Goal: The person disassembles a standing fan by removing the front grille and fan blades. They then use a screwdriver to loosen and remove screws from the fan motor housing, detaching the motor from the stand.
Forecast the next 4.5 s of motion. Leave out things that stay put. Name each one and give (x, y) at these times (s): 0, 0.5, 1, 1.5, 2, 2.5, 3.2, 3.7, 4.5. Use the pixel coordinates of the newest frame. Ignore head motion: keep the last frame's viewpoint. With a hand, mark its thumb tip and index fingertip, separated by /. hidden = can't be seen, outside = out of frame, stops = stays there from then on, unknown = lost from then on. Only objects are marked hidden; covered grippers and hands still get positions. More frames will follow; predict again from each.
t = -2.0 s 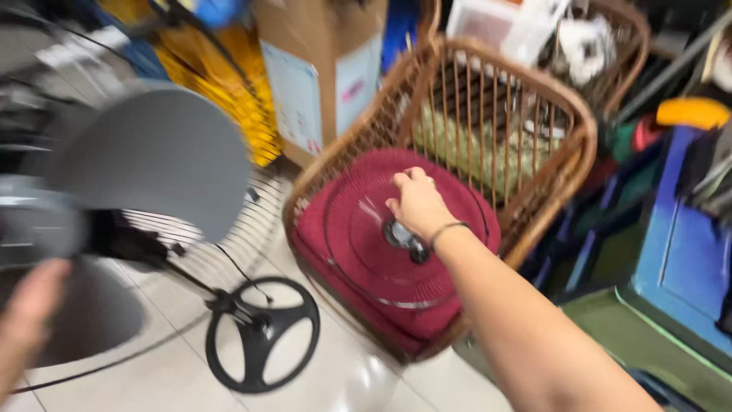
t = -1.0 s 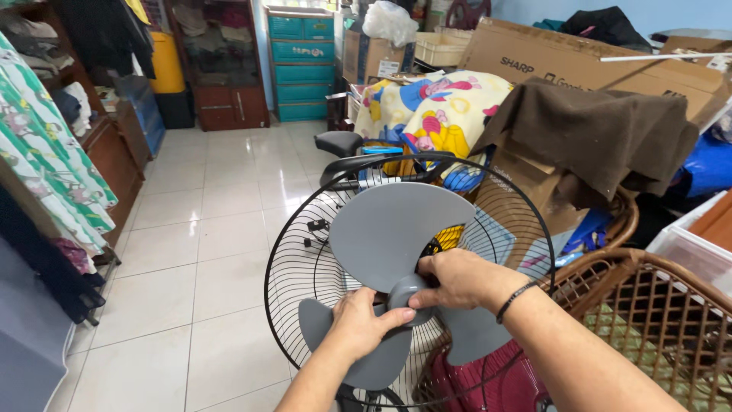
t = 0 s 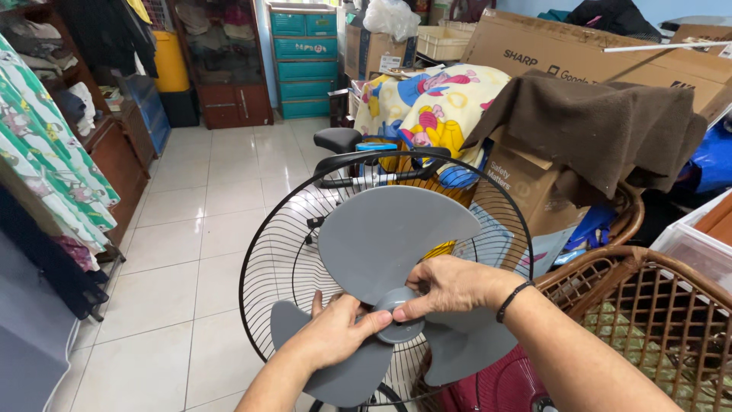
gray three-blade fan propeller: (398, 315) (391, 307) (385, 310) (386, 319) (407, 347) (697, 401) outside outside outside
left hand: (386, 318)/(373, 305) (380, 300)/(367, 285) (373, 297)/(366, 291) (374, 303)/(360, 276) (403, 301)/(398, 292) outside/(697, 286) (598, 384)/(592, 366) (593, 389)/(587, 373) (360, 203)/(356, 159)
right hand: (399, 319)/(424, 304) (385, 316)/(403, 287) (396, 329)/(407, 294) (482, 313)/(454, 308) (509, 346)/(504, 358) outside outside outside (419, 294)/(425, 279)

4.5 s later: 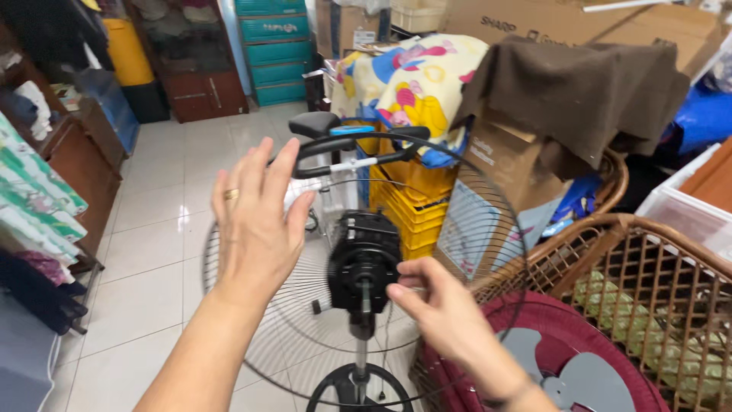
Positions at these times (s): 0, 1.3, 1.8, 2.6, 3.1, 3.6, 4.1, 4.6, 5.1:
left hand: (311, 195)/(297, 144) (257, 185)/(259, 162) (253, 185)/(258, 162) (256, 183)/(259, 161) stops
right hand: (392, 288)/(399, 270) (349, 290)/(339, 266) (352, 272)/(389, 265) (353, 298)/(345, 274) (345, 298)/(344, 275) (337, 293)/(356, 281) (337, 282)/(365, 262) (341, 277)/(375, 260) (343, 283)/(378, 255)

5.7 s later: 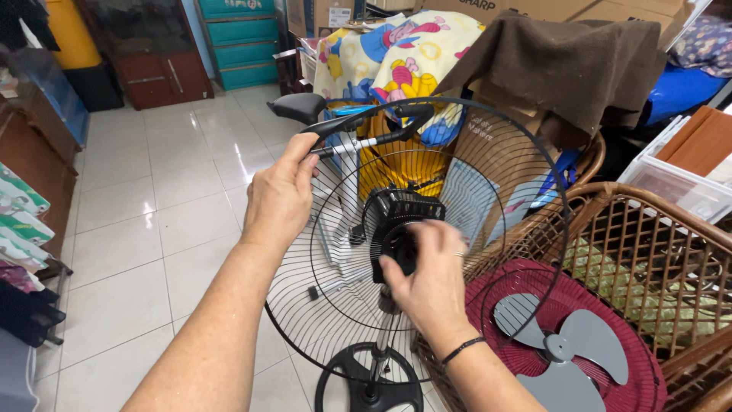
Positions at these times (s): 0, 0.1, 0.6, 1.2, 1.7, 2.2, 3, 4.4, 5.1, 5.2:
black wire rear fan grille: (411, 244) (412, 243) (412, 247) (409, 248) (412, 244) (411, 246) (410, 245) (431, 269) (644, 316) (669, 316)
black plastic grille lock nut: (409, 248) (413, 246) (413, 250) (412, 251) (412, 248) (410, 248) (409, 251) (432, 288) (633, 322) (681, 325)
left hand: (315, 157)/(315, 136) (316, 157)/(316, 136) (316, 158)/(316, 138) (315, 158)/(315, 138) (318, 158)/(317, 136) (317, 156)/(317, 134) (317, 156)/(317, 136) (315, 164)/(317, 138) (546, 218)/(542, 196) (571, 228)/(565, 210)
right hand: (388, 266)/(407, 236) (391, 258)/(424, 228) (390, 260)/(422, 236) (389, 261)/(423, 236) (401, 276)/(400, 249) (404, 274)/(397, 247) (399, 273)/(403, 244) (425, 304)/(437, 272) (635, 322)/(628, 303) (684, 325)/(677, 309)

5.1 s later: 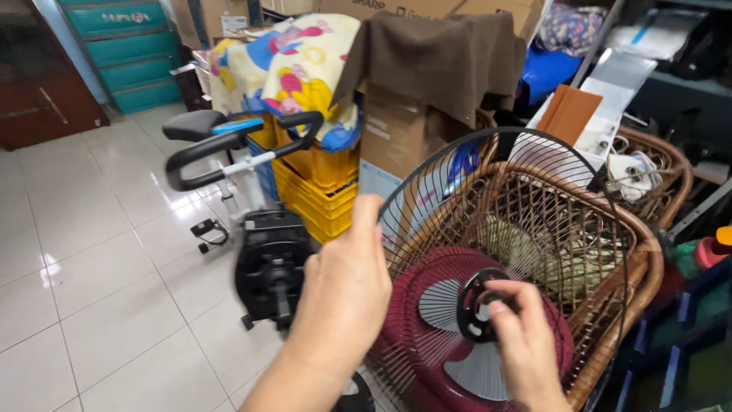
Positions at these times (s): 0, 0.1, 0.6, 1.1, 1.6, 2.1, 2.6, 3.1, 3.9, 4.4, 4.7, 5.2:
black wire rear fan grille: (486, 306) (513, 300) (489, 289) (465, 296) (464, 302) (469, 304) (479, 314) (482, 313) (476, 321) stops
black plastic grille lock nut: (498, 306) (540, 299) (583, 330) (538, 364) (529, 363) (548, 311) (510, 334) (520, 317) hidden hidden hidden hidden
left hand: (376, 229)/(372, 207) (417, 230)/(412, 213) (421, 282)/(416, 274) (410, 300)/(402, 294) (407, 304)/(401, 298) (411, 305)/(405, 298) (427, 321)/(418, 318) (441, 322)/(423, 321) (508, 276)/(503, 274) (600, 244)/(583, 233) (497, 247)/(494, 226) (241, 273)/(231, 240)
right hand: (497, 306)/(493, 288) (543, 297)/(538, 282) (575, 324)/(583, 318) (537, 360)/(538, 348) (528, 360)/(532, 352) (553, 309)/(557, 301) (517, 332)/(517, 321) (523, 319)/(522, 314) outside unknown

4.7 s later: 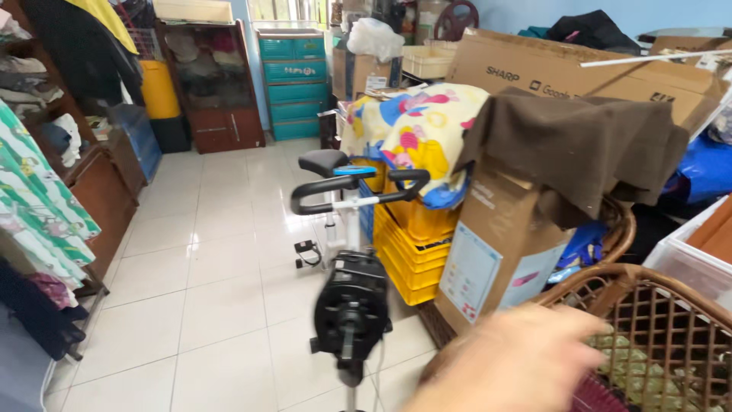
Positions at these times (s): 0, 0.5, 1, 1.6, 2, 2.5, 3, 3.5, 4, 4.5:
black-handled screwdriver: hidden (383, 350) (381, 341) (350, 348) (373, 343) (369, 341) (367, 335) (360, 336) (370, 325) (367, 329)
left hand: (574, 360)/(577, 333) (308, 293)/(310, 262) (335, 266)/(337, 251) (318, 301)/(329, 304) (296, 248)/(299, 254) (361, 273)/(369, 264) (355, 269)/(364, 262) stops

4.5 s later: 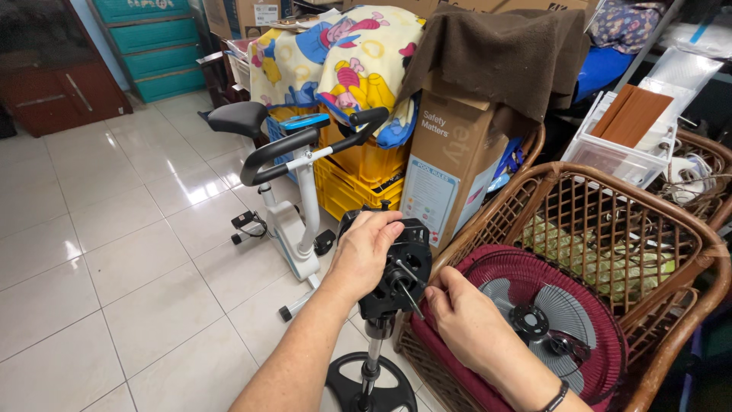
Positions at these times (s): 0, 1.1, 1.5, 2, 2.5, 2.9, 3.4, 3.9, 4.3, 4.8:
black-handled screwdriver: (424, 284) (422, 274) (418, 268) (428, 277) (429, 277) (433, 280) (437, 280) (438, 278) (457, 278) (464, 279)
left hand: (397, 225)/(399, 217) (394, 226)/(396, 217) (398, 223)/(399, 216) (396, 224)/(398, 216) (397, 227)/(398, 215) (387, 263)/(397, 242) (394, 276)/(401, 258) (397, 274)/(405, 265) (398, 268)/(403, 263) (405, 266)/(403, 259)
right hand: (429, 288)/(433, 293) (432, 278)/(435, 282) (431, 286)/(433, 283) (439, 295)/(442, 277) (445, 291)/(447, 281) (441, 295)/(452, 281) (445, 294)/(454, 276) (435, 295)/(443, 271) (462, 289)/(467, 273) (475, 283)/(480, 281)

